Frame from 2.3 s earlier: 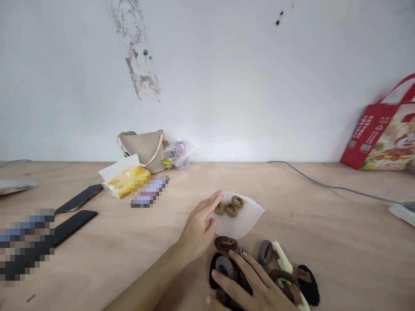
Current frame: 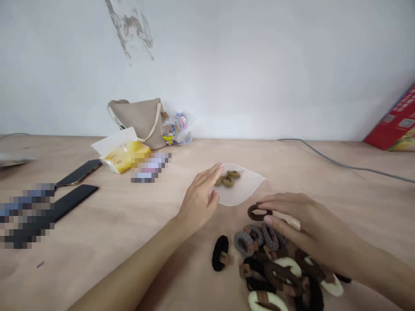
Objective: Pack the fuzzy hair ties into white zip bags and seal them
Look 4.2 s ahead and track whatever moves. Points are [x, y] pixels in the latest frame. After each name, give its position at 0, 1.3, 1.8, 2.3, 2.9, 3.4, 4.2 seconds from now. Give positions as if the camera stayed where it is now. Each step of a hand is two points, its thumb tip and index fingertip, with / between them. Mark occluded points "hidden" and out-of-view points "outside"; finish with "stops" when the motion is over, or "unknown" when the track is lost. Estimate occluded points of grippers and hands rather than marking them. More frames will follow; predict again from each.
white zip bag: [237, 185] [250, 193] [250, 192] [250, 193] [249, 193] [246, 194] [245, 195]
gray fuzzy hair tie: [270, 236] [285, 244] hidden hidden [288, 250] [288, 250] [248, 192]
gray fuzzy hair tie: [254, 235] [254, 235] [259, 243] [246, 242] [262, 253] stops
brown fuzzy hair tie: [259, 213] [278, 209] stops
left hand: [212, 189]/[225, 166] [223, 195]/[237, 170] [222, 195]/[237, 170] [222, 195]/[235, 172] [222, 195]/[236, 170] [220, 195]/[233, 170] [217, 198]/[236, 171]
right hand: [268, 217]/[255, 213] [281, 222]/[267, 227] [274, 241]/[263, 242] [266, 251]/[255, 245] [283, 226]/[278, 239] [288, 220]/[265, 215] [281, 230]/[259, 227]

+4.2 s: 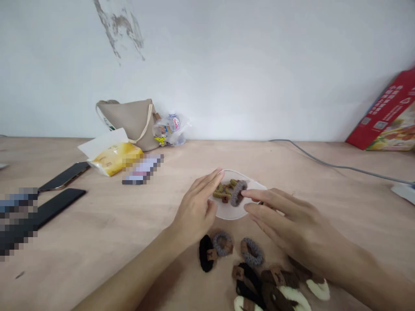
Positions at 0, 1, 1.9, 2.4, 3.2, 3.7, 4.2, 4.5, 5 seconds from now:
gray fuzzy hair tie: [222, 244] hidden [234, 186] [234, 186] [234, 186] [234, 186] [234, 186] hidden hidden
gray fuzzy hair tie: hidden [282, 233] [284, 233] [244, 208] hidden hidden hidden hidden hidden
brown fuzzy hair tie: hidden hidden hidden hidden [307, 262] [307, 262] [311, 263] [313, 264] [317, 266]
black fuzzy hair tie: [206, 253] [206, 253] [206, 253] [206, 253] [216, 248] [259, 230] [258, 235] stops

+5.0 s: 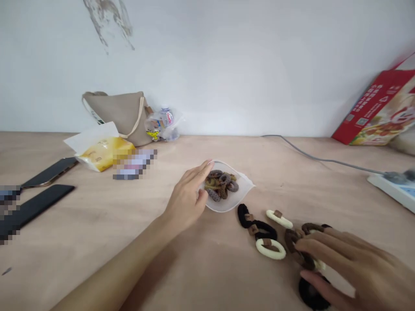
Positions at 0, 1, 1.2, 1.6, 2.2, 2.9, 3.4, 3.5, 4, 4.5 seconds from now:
white zip bag: [226, 186] [227, 188] [228, 188] [230, 188] [234, 194] [230, 198] [233, 196] [232, 196] [228, 201] [231, 197]
brown fuzzy hair tie: hidden [300, 231] [299, 228] [284, 212] hidden hidden hidden hidden hidden hidden
cream fuzzy hair tie: hidden [302, 250] [302, 250] [302, 250] [302, 250] [302, 250] [290, 226] [288, 223] [218, 190] [218, 190]
cream fuzzy hair tie: [279, 219] [279, 219] [279, 219] [279, 219] [279, 219] [279, 219] [279, 219] [279, 219] [274, 214] [271, 211]
left hand: [199, 188]/[215, 163] [199, 191]/[216, 166] [200, 191]/[217, 165] [199, 191]/[217, 165] [203, 195]/[222, 168] [200, 196]/[219, 167] stops
right hand: [309, 259]/[299, 250] [311, 209]/[302, 205] [307, 233]/[300, 229] [287, 216]/[282, 217] [322, 215]/[321, 212] [274, 202]/[261, 199] unknown

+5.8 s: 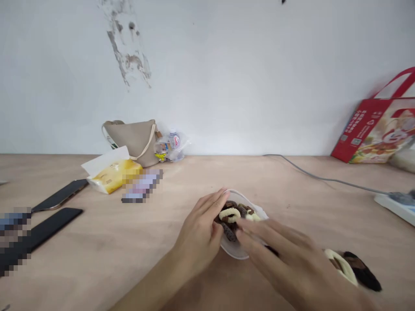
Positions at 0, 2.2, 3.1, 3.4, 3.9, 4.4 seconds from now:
white zip bag: [239, 223] [243, 225] [234, 220] [241, 225] [230, 215] [241, 221]
black fuzzy hair tie: [362, 271] hidden [289, 238] [241, 214] hidden hidden
left hand: [212, 223]/[231, 193] [214, 227]/[229, 186] [207, 229]/[217, 184] [217, 226]/[222, 183] [203, 207]/[211, 188] [202, 204]/[202, 206]

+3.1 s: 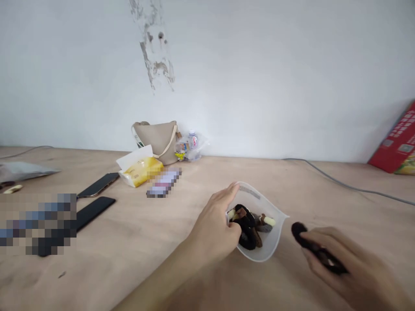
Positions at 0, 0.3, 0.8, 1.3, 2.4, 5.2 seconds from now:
white zip bag: [256, 222] [264, 227] [252, 216] [263, 224] [263, 254] hidden
black fuzzy hair tie: [318, 248] [267, 217] hidden hidden hidden hidden
left hand: [228, 227]/[238, 184] [239, 226]/[243, 184] [225, 205]/[233, 188] [223, 202]/[223, 204] [233, 218]/[230, 191] unknown
right hand: [306, 253]/[298, 242] [259, 205]/[253, 198] [286, 212]/[281, 212] [308, 209]/[306, 208] [304, 258]/[285, 228] unknown

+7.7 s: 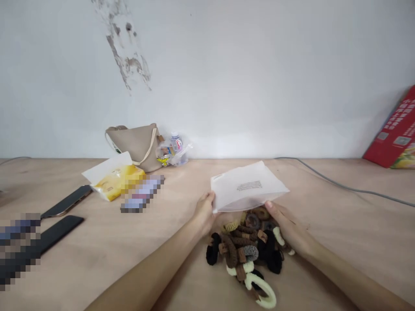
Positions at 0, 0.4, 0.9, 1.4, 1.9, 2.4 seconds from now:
white zip bag: [248, 187] [271, 206] [266, 213] [249, 217] [242, 215] [246, 214]
left hand: [216, 187]/[217, 186] [229, 200]/[228, 210] [224, 210]/[220, 219] [224, 223]/[215, 217] [214, 226]/[219, 238] [220, 231]/[242, 218]
right hand: [264, 203]/[255, 209] [265, 223]/[257, 229] unknown

